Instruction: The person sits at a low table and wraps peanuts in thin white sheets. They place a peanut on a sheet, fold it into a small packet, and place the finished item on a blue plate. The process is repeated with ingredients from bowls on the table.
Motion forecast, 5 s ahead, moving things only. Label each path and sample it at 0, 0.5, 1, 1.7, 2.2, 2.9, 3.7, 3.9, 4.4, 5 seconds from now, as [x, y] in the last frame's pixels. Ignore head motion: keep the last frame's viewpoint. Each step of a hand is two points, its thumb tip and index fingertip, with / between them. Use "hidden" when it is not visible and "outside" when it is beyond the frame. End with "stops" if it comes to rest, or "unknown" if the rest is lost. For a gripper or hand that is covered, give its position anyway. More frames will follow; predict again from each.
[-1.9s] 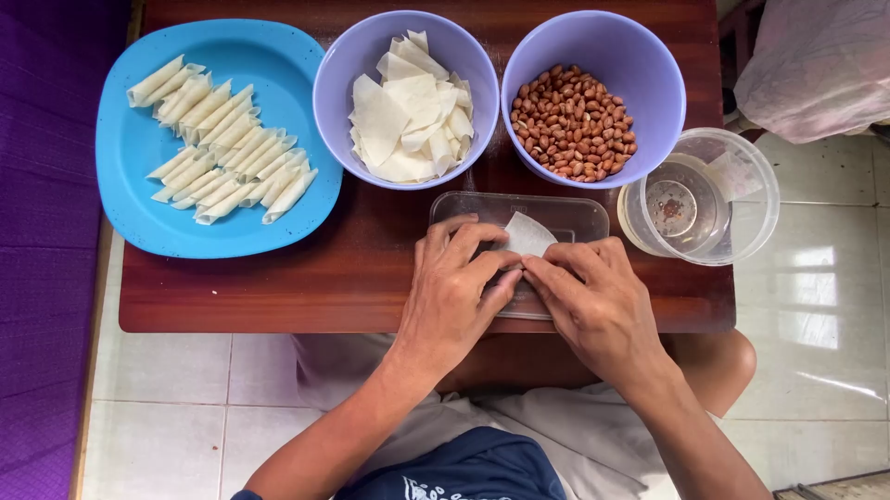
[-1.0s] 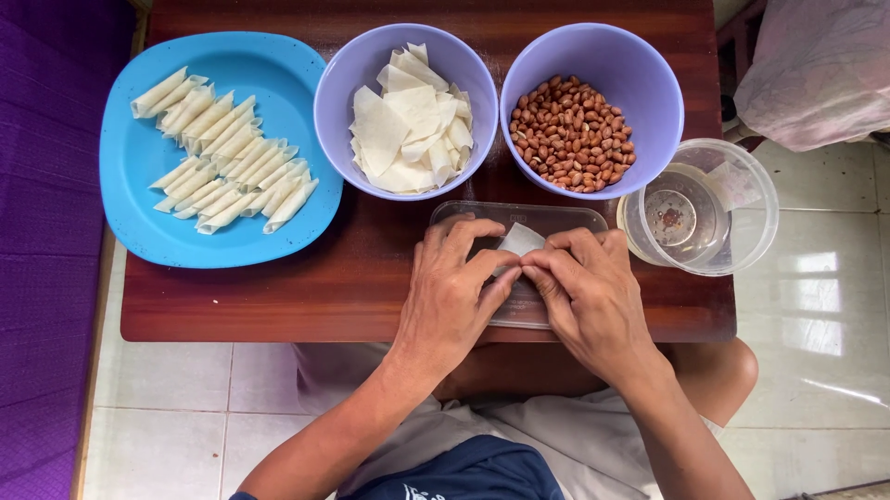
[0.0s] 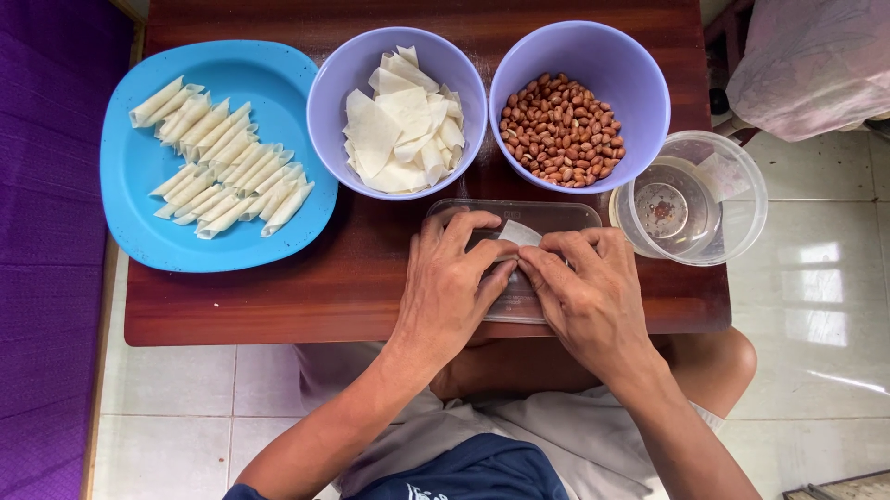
thin white wrapper sheet (rolled packet): [519, 236] [521, 240] [518, 235] [506, 239] [495, 232] [491, 259] [457, 281] [439, 278] [448, 299] [463, 324]
left hand: [513, 261]/[515, 253] [515, 259]/[512, 257] [510, 256]/[507, 246] [500, 251]/[498, 228] [476, 234]/[487, 218] [497, 281]/[488, 278] [456, 305]/[452, 283] [445, 304]/[432, 285] [454, 317]/[435, 305] [455, 338]/[463, 329]
right hand: [523, 257]/[523, 251] [530, 260]/[524, 255] [525, 253]/[521, 245] [522, 249]/[516, 240] [513, 231]/[507, 227] [506, 269]/[489, 265] [477, 289]/[462, 273] [479, 286]/[467, 268] [483, 319]/[460, 301] [482, 331]/[471, 321]

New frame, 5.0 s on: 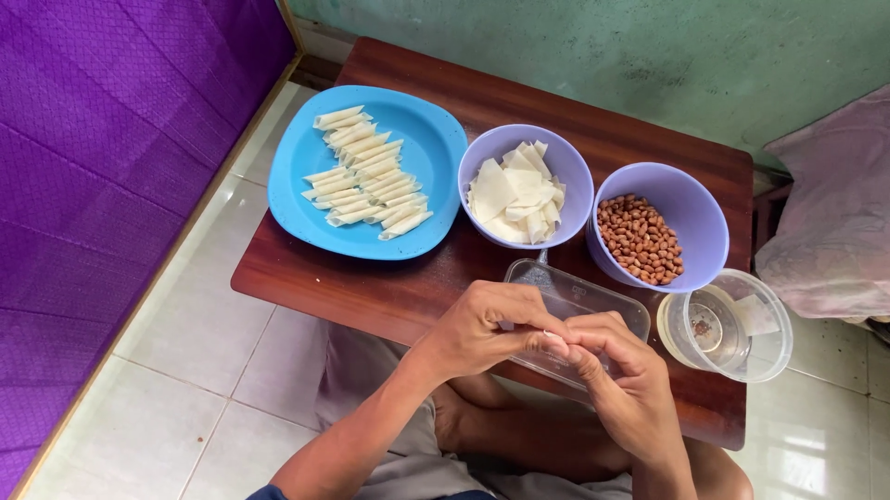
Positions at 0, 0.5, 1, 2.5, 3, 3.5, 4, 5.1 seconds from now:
thin white wrapper sheet (rolled packet): [559, 340] [582, 323] [617, 329] [326, 172] [328, 172] [330, 179] stops
bunch of white wrapper sheets: hidden hidden hidden hidden hidden hidden [513, 190] [573, 178]
left hand: [552, 348]/[566, 340] [579, 344]/[586, 328] [565, 347]/[571, 342] [301, 161]/[309, 166] [300, 154]/[315, 178] [305, 160]/[314, 184] [433, 134]/[437, 129] [515, 168]/[533, 155]
right hand: [562, 356]/[553, 347] [576, 338]/[572, 323] [621, 338]/[611, 331] [346, 162]/[338, 162] [337, 162]/[352, 173] [357, 144]/[348, 143] [531, 189]/[535, 183] [601, 171]/[593, 162]

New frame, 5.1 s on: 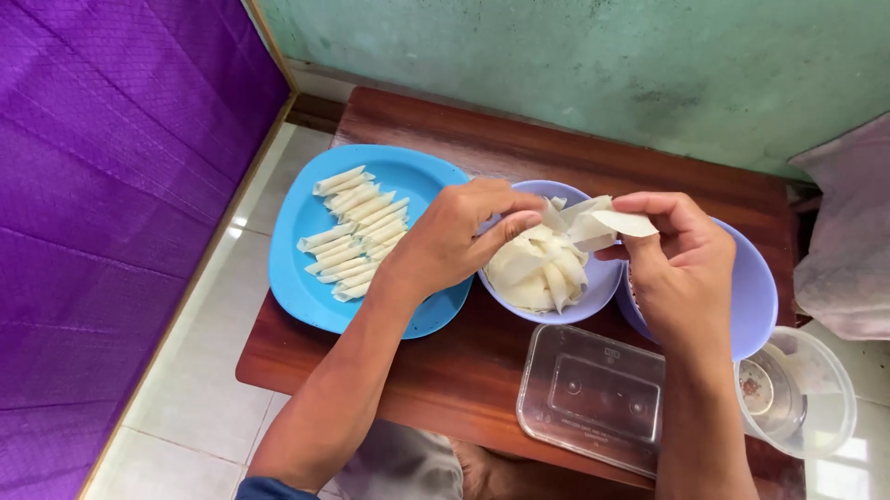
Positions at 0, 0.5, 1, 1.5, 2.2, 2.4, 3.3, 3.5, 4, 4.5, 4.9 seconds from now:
thin white fan-shaped wrapper sheet: hidden hidden [603, 206] [591, 221] [558, 234] [558, 229] [558, 240] [555, 245] [565, 247] [562, 247] [551, 249]
bunch of white wrapper sheets: [598, 222] [553, 243] [555, 249] [565, 261] [549, 273] [549, 273] hidden hidden hidden hidden hidden
left hand: [533, 217]/[552, 202] [531, 210]/[530, 216] [547, 243]/[557, 227] [537, 253]/[545, 251] [554, 240]/[566, 198] [544, 214]/[562, 209] [560, 225]/[567, 218] [558, 226]/[564, 222] [559, 229]/[563, 226] [554, 229]/[558, 227] [546, 236]/[538, 238]
right hand: [628, 212]/[618, 202] [615, 230]/[588, 198] [624, 210]/[623, 185] [609, 225]/[593, 215] [568, 242]/[579, 200] [580, 233]/[577, 198] [582, 240]/[588, 192] [579, 242]/[587, 189] [581, 239]/[599, 187] [577, 242]/[590, 191] [559, 239]/[575, 191]

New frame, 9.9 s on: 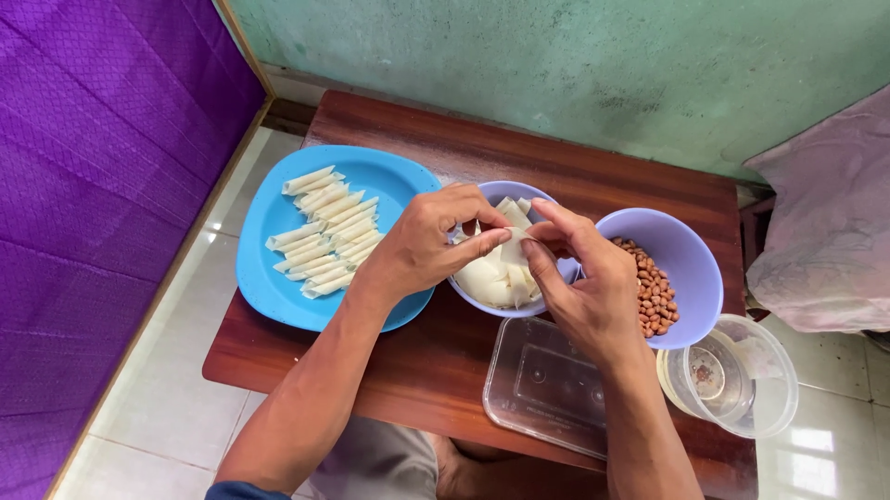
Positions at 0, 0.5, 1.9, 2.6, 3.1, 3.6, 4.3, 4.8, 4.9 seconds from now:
thin white fan-shaped wrapper sheet: [516, 243] [513, 248] [535, 234] [607, 366] [571, 379] [574, 389] stops
left hand: [508, 236]/[508, 234] [501, 239]/[498, 242] [521, 219]/[523, 231] [600, 388]/[591, 386] [570, 396]/[565, 387] [623, 255]/[609, 256] [606, 254]/[602, 252] [611, 252]/[609, 251] [612, 250]/[616, 246]
right hand: [530, 243]/[535, 198] [521, 246]/[527, 200] [553, 252]/[558, 219] [617, 414]/[601, 378] [584, 408]/[579, 390] [617, 318]/[622, 273] [690, 300]/[673, 292] [662, 291]/[667, 295] [679, 296]/[685, 308]

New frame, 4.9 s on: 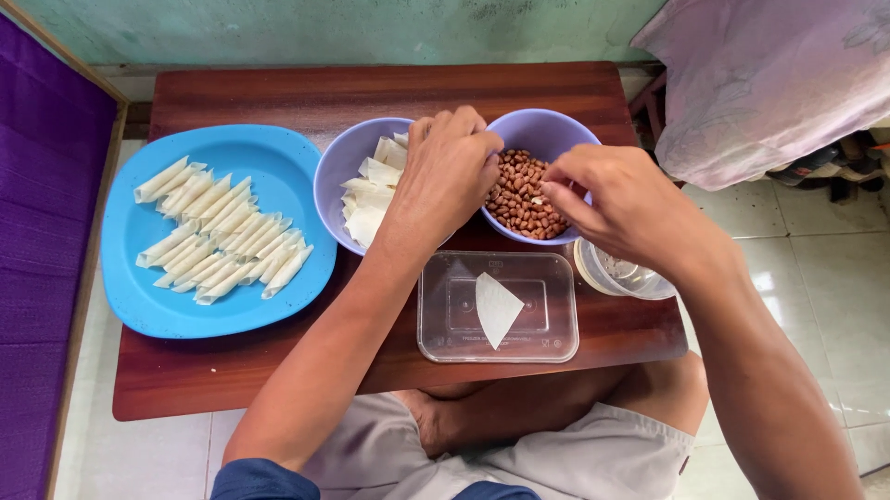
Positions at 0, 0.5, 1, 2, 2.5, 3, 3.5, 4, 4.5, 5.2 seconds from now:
thin white fan-shaped wrapper sheet: [495, 307] [502, 290] [497, 285] [502, 285] [502, 286] [499, 284] stops
reddish-brown peanut: [545, 182] [505, 313] [500, 313] hidden hidden hidden hidden hidden hidden hidden
left hand: [489, 163]/[492, 157] [485, 322]/[494, 312] [484, 325]/[485, 309] [491, 329]/[491, 317] [497, 318]/[490, 316] [494, 321]/[496, 313] [495, 319]/[490, 317] stops
right hand: [548, 187]/[560, 196] [518, 329]/[508, 312] [512, 321]/[502, 307] [506, 323]/[502, 313] [508, 326]/[500, 317] [509, 323]/[502, 311] [511, 327]/[500, 322] [505, 319]/[501, 313] stops

